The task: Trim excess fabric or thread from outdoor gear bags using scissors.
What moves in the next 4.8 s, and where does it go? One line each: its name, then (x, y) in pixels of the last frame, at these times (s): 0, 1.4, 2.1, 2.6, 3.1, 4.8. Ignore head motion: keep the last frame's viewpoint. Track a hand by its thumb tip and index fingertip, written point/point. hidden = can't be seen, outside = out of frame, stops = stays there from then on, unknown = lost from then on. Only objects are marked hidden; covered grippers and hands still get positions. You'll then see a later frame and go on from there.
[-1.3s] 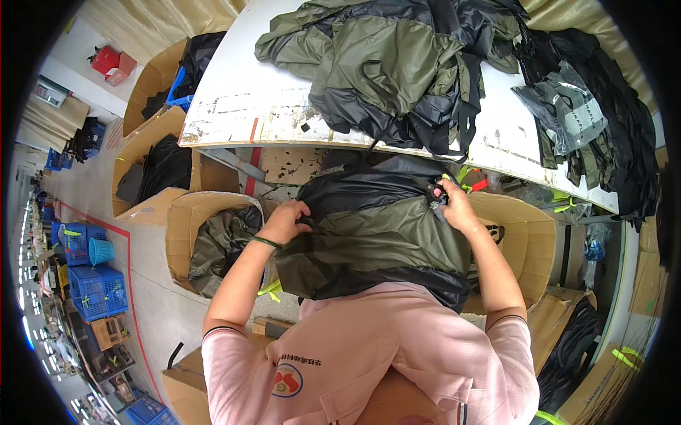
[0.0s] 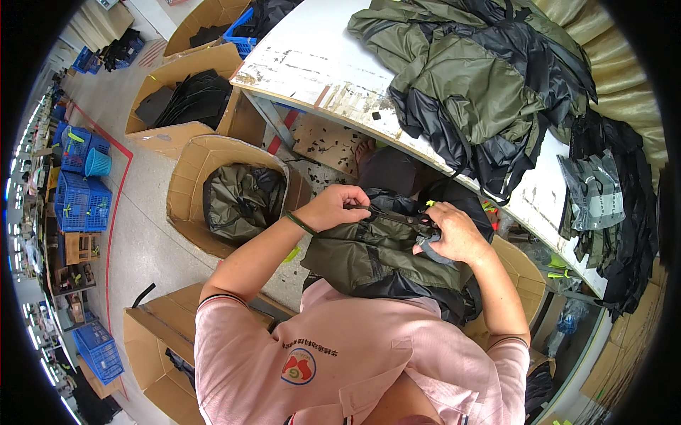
large black scissors with gray-wrapped handle: (415, 222) (418, 223) (476, 271) (460, 281) (478, 284) (505, 281)
olive and black gear bag: (385, 258) (388, 261) (431, 235) (420, 236) (437, 241) (455, 246)
left hand: (368, 216)/(367, 211) (371, 221)/(372, 214) (379, 199)/(378, 186) (348, 249)/(350, 233) (322, 236)/(321, 229) (454, 292)/(463, 284)
right hand: (417, 252)/(431, 223) (423, 244)/(441, 222) (466, 279)/(472, 268) (454, 287)/(458, 278) (467, 287)/(475, 279) (475, 292)/(481, 284)

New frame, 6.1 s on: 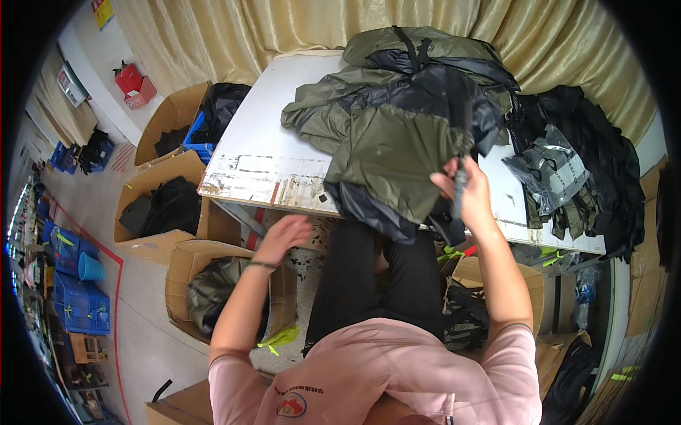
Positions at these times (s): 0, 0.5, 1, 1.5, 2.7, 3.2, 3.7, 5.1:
large black scissors with gray-wrapped handle: (461, 170) (530, 248) (461, 329) (441, 272) (465, 285) (464, 297) (463, 300) (458, 275)
olive and black gear bag: (406, 154) (433, 194) (375, 274) (372, 285) (374, 284) (372, 285) (370, 286) (382, 289)
left hand: (299, 224)/(305, 220) (379, 181)/(374, 165) (269, 252)/(260, 259) (321, 269)/(322, 258) (428, 293)/(430, 282) (429, 301)/(430, 294) (429, 301)/(429, 296) (340, 272)/(338, 264)
right hand: (434, 180)/(448, 172) (495, 257)/(512, 250) (450, 344)/(456, 335) (437, 285)/(439, 272) (451, 296)/(458, 289) (469, 314)/(483, 295) (467, 316)/(482, 300) (465, 285)/(462, 274)

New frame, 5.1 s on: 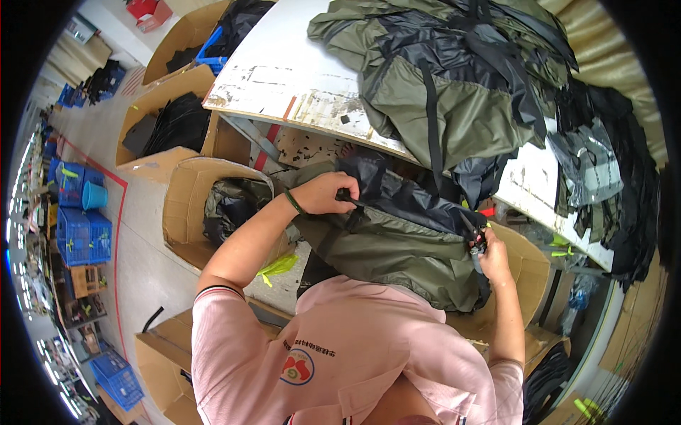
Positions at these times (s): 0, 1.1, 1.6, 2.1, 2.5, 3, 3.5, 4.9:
large black scissors with gray-wrapped handle: (476, 238) (410, 214) (410, 215) (410, 217) (466, 237) (449, 303) (459, 293) (522, 175)
olive and black gear bag: (394, 234) (372, 248) (371, 248) (371, 249) (379, 241) (397, 230) (404, 236) (212, 204)
left hand: (352, 207)/(351, 198) (363, 215)/(365, 208) (364, 214)/(365, 209) (364, 215)/(364, 210) (347, 186)/(345, 180) (363, 289)/(381, 272) (314, 247)/(325, 241) (141, 225)/(139, 229)
right hand: (481, 251)/(481, 239) (428, 226)/(437, 209) (430, 228)/(440, 215) (418, 235)/(439, 219) (449, 254)/(466, 246) (443, 311)/(445, 297) (444, 301)/(450, 296) (506, 161)/(519, 167)

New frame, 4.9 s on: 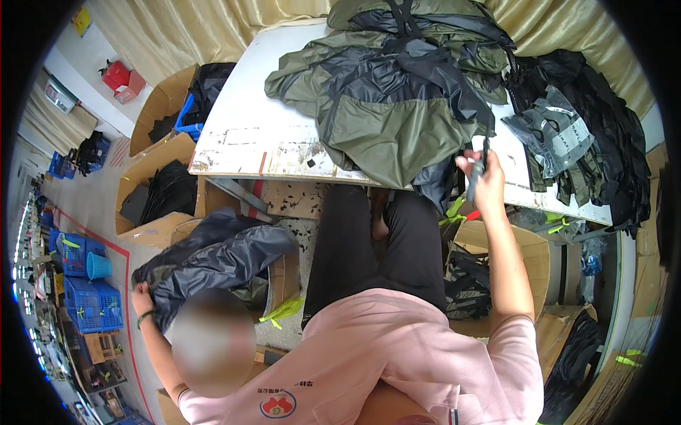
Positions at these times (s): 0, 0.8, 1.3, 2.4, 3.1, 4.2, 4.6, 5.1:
large black scissors with gray-wrapped handle: (479, 168) (527, 267) (468, 296) (402, 257) (394, 255) (455, 254) (449, 253) (460, 258)
olive and black gear bag: (213, 258) (236, 265) stops
olive and black gear bag: (402, 117) (433, 197) (379, 258) (367, 258) (361, 258) (381, 253) (381, 251) (376, 250)
left hand: (150, 283)/(149, 288) (354, 153)/(355, 151) (319, 220)/(319, 195) (349, 267)/(346, 257) (354, 262)/(348, 254) (306, 247)/(301, 239) (302, 249)/(297, 238) (430, 275)/(432, 260)
right hand: (460, 159)/(475, 161) (493, 268)/(510, 265) (452, 306)/(463, 303) (406, 280)/(421, 252) (403, 276)/(411, 250) (445, 270)/(446, 258) (441, 262)/(441, 249) (450, 272)/(452, 261)

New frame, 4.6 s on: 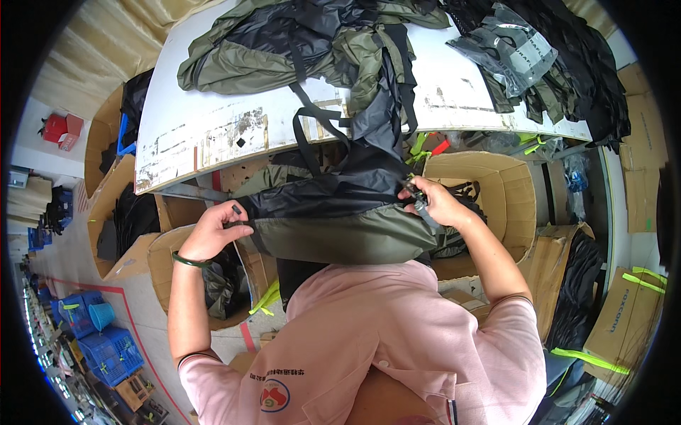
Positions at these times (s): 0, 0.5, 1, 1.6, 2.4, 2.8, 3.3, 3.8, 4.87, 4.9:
large black scissors with gray-wrapped handle: (417, 198) (429, 201) (437, 214) (443, 216) (444, 217) (448, 218) (437, 238) (477, 178) (430, 204) (427, 203)
olive and black gear bag: (340, 212) (329, 215) (334, 217) (339, 216) (337, 218) (343, 217) (342, 219) (304, 228) (322, 207) (325, 202)
left hand: (253, 236)/(245, 227) (400, 227)/(397, 210) (403, 230)/(398, 222) (403, 231)/(397, 224) (403, 226)/(396, 219) (403, 228)/(398, 222) (261, 234)/(252, 222) (253, 212)/(244, 219) (279, 217)/(275, 205) (276, 218)/(273, 207)
right hand: (410, 209)/(407, 194) (422, 219)/(420, 207) (434, 225)/(442, 208) (456, 229)/(467, 209) (452, 234)/(469, 217) (456, 230)/(474, 214) (425, 248)/(431, 232) (457, 187)/(466, 179) (427, 211)/(427, 195) (422, 215)/(421, 198)

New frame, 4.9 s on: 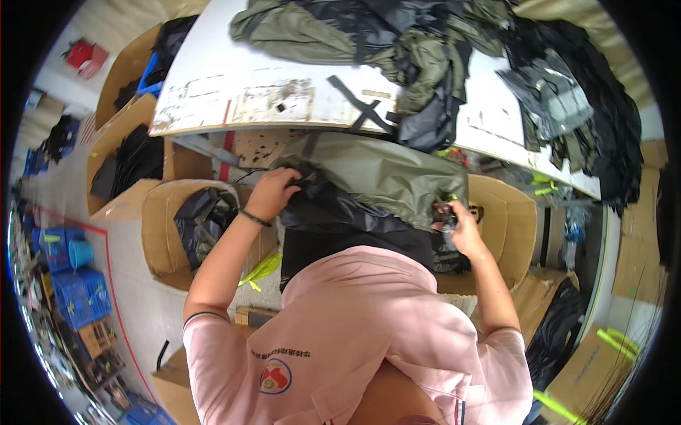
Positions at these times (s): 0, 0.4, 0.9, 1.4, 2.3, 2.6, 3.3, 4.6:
large black scissors with gray-wrapped handle: (447, 216) (442, 224) (490, 106) (574, 28) (599, 90) (471, 107) (470, 199) (479, 210)
olive and black gear bag: (367, 188) (365, 187) (179, 201) (200, 215) stops
olive and black gear bag: (432, 87) (432, 87) (432, 87) (474, 76) (460, 167) (404, 176) (341, 189) (365, 216)
left hand: (298, 190)/(298, 178) (267, 183)/(266, 178) (107, 274)/(107, 277) (290, 148)/(291, 129) (298, 275)/(305, 261) (331, 153)/(328, 136) (219, 139)/(221, 122) (312, 179)/(315, 160)
right hand: (439, 226)/(443, 209) (435, 232)/(437, 223) (474, 108)/(486, 106) (528, 23)/(541, 21) (568, 87)/(573, 82) (459, 117)/(466, 111) (462, 193)/(464, 193) (467, 211)/(474, 207)

